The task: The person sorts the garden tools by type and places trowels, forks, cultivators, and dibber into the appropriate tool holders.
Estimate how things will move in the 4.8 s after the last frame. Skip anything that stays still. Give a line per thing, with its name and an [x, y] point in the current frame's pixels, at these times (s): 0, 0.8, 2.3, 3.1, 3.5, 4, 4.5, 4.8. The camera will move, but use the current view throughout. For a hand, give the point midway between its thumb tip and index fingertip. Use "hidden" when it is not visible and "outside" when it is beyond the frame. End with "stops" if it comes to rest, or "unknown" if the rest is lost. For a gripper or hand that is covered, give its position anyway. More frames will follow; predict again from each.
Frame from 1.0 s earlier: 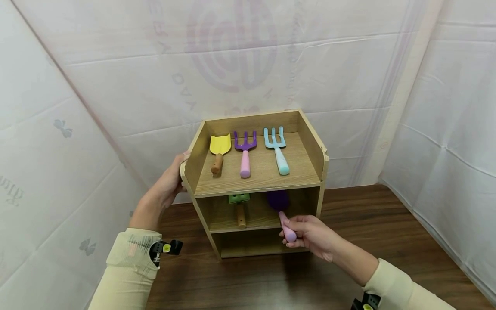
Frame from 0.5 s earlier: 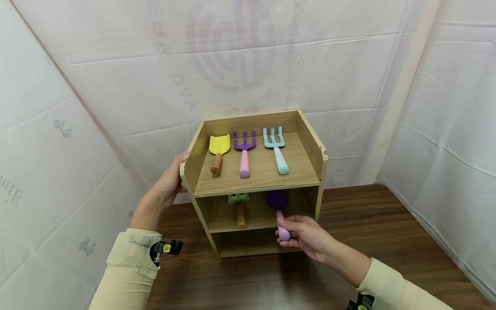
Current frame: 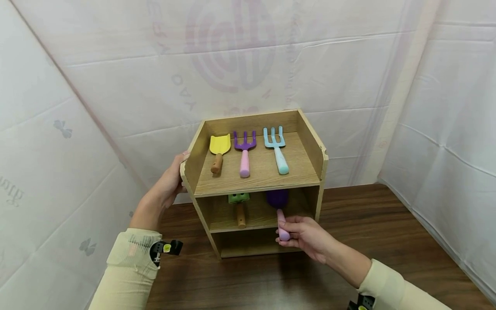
purple trowel with pink handle: [280, 214] [280, 211] [279, 203] [278, 201] [277, 198] stops
right hand: [274, 223] [275, 228] [274, 231] [274, 230] [273, 230] [271, 227] [270, 227] [264, 233]

